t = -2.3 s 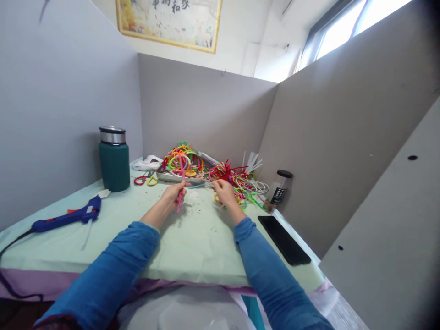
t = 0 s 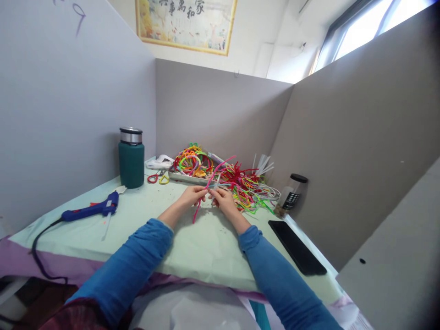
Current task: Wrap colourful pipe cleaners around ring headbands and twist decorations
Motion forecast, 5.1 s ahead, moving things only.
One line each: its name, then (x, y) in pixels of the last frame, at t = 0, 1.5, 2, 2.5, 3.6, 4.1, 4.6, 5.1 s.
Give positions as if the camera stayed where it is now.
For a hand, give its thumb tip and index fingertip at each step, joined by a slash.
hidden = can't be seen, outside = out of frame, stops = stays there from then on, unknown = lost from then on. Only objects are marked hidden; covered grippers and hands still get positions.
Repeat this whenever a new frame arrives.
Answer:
pink pipe cleaner: (208, 183) (225, 192) (222, 186) (217, 203) (222, 187) (220, 230) (214, 235) (220, 211)
white ring headband: (218, 182) (210, 192) (204, 197) (200, 194) (201, 197) (200, 198) (204, 212) (203, 215)
left hand: (210, 191)/(209, 195) (207, 188)/(206, 189) (199, 181)/(199, 179) unknown
right hand: (212, 190)/(211, 197) (220, 188)/(218, 182) (223, 187)/(220, 188) (212, 202)/(211, 205) (220, 190)/(218, 189) (214, 192)/(207, 197) (207, 199)/(206, 199) (226, 184)/(228, 188)

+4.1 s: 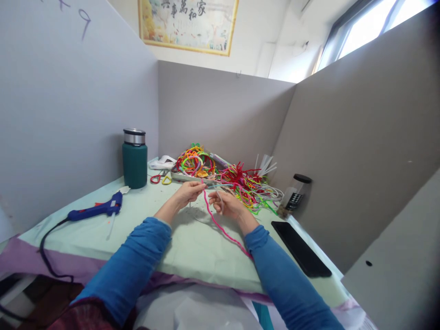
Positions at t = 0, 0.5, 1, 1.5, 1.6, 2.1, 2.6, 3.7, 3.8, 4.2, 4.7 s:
pink pipe cleaner: (221, 230) (216, 235) (222, 211) (232, 212) (228, 213) (232, 234) (232, 234) (235, 191) (239, 188) (250, 194) (238, 178)
white ring headband: (202, 198) (205, 212) (205, 215) (205, 218) (205, 217) (202, 215) (203, 215) (205, 194) (205, 192) (209, 191) (209, 191)
left hand: (208, 186)/(205, 190) (213, 190)/(210, 194) (214, 192)/(214, 193) (214, 193)/(215, 195) (214, 194)/(215, 196) (214, 196)/(212, 199) (214, 191)/(210, 200) (207, 173)/(203, 178) (207, 170)/(202, 176) (211, 169)/(207, 173) (212, 168)/(207, 174)
right hand: (215, 193)/(209, 197) (208, 199)/(208, 199) (228, 184)/(230, 188) (229, 184)/(227, 184) (222, 187)/(220, 188) (217, 196)/(213, 193) (217, 197)/(213, 195) (233, 191)/(230, 190) (239, 193)/(236, 192) (251, 199)/(247, 198) (230, 180)/(229, 177)

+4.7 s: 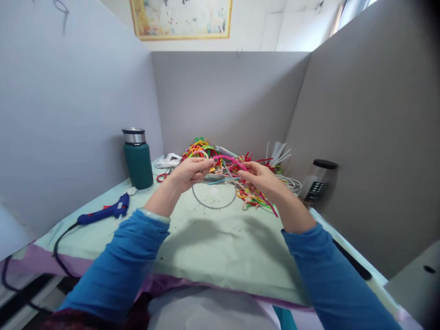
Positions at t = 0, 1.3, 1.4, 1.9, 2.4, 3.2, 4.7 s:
pink pipe cleaner: (246, 171) (233, 211) (234, 216) (230, 234) (230, 234) (230, 238) (232, 243)
white ring headband: (214, 187) (209, 206) (205, 206) (204, 204) (208, 207) stops
left hand: (216, 161)/(210, 169) (214, 183)/(210, 188) (213, 182)/(210, 188) (215, 183)/(208, 190) (218, 185)/(212, 190) stops
right hand: (237, 173)/(236, 169) (212, 194)/(211, 189) (209, 193)/(209, 188) (207, 190)/(210, 191) (215, 189)/(217, 191) stops

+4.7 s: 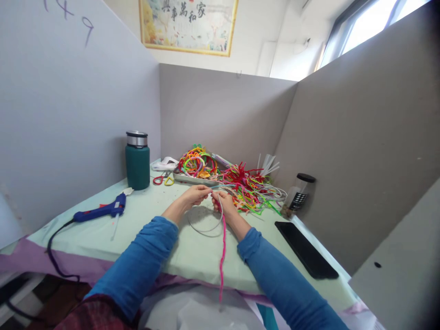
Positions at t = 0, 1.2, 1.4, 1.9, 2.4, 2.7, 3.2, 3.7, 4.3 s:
pink pipe cleaner: (224, 244) (223, 245) (223, 245) (234, 243) (229, 245) (228, 245) (239, 244) (243, 240) (240, 229)

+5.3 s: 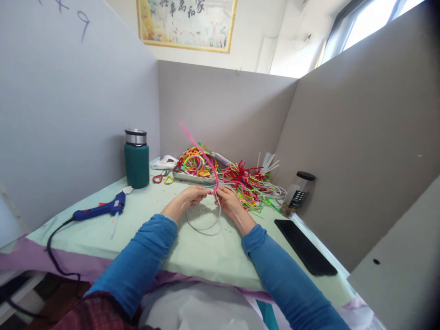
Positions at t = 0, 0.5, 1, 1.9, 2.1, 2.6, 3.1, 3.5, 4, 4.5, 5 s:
pink pipe cleaner: (204, 155) (216, 220) (217, 165) (224, 158) (215, 159) (215, 159) (223, 156) (222, 164) (226, 166) (223, 169) (218, 168)
left hand: (214, 190)/(208, 195) (212, 188)/(205, 193) (213, 190)/(208, 195) (213, 192)/(211, 192) (213, 193)/(213, 191) (214, 193)/(213, 193) (214, 193)/(212, 194) (214, 195)/(214, 195) (217, 197)/(216, 197) (218, 197)/(216, 197) (219, 197)/(218, 201)
right hand: (215, 190)/(216, 190) (213, 195)/(207, 194) (211, 193)/(212, 194) (217, 187)/(221, 196) stops

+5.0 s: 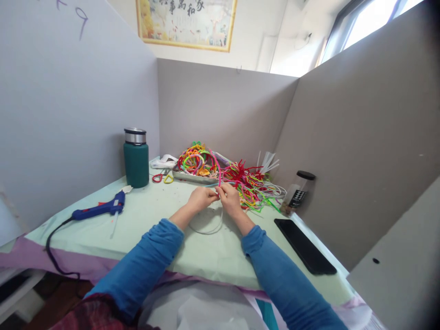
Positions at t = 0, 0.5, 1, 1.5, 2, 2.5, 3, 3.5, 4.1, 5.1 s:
pink pipe cleaner: (218, 168) (218, 168) (206, 172) (204, 173) (201, 174) (200, 177) (196, 181) (196, 182) (193, 187) (191, 190)
left hand: (219, 197)/(218, 200) (219, 197)/(216, 201) (214, 190)/(212, 191) (213, 190)/(212, 187) (215, 188)/(215, 187) (214, 186)/(214, 187) (213, 188)/(218, 183) (213, 188)/(218, 185) (216, 189)/(219, 186) (214, 187)/(215, 187)
right hand: (217, 187)/(218, 195) (218, 186)/(219, 193) (216, 189)/(215, 193) (214, 190)/(214, 192) (216, 189)/(216, 190) (216, 189)/(215, 190) (216, 189)/(216, 191) (217, 189)/(217, 192) (218, 187)/(218, 189) (222, 182)/(218, 185)

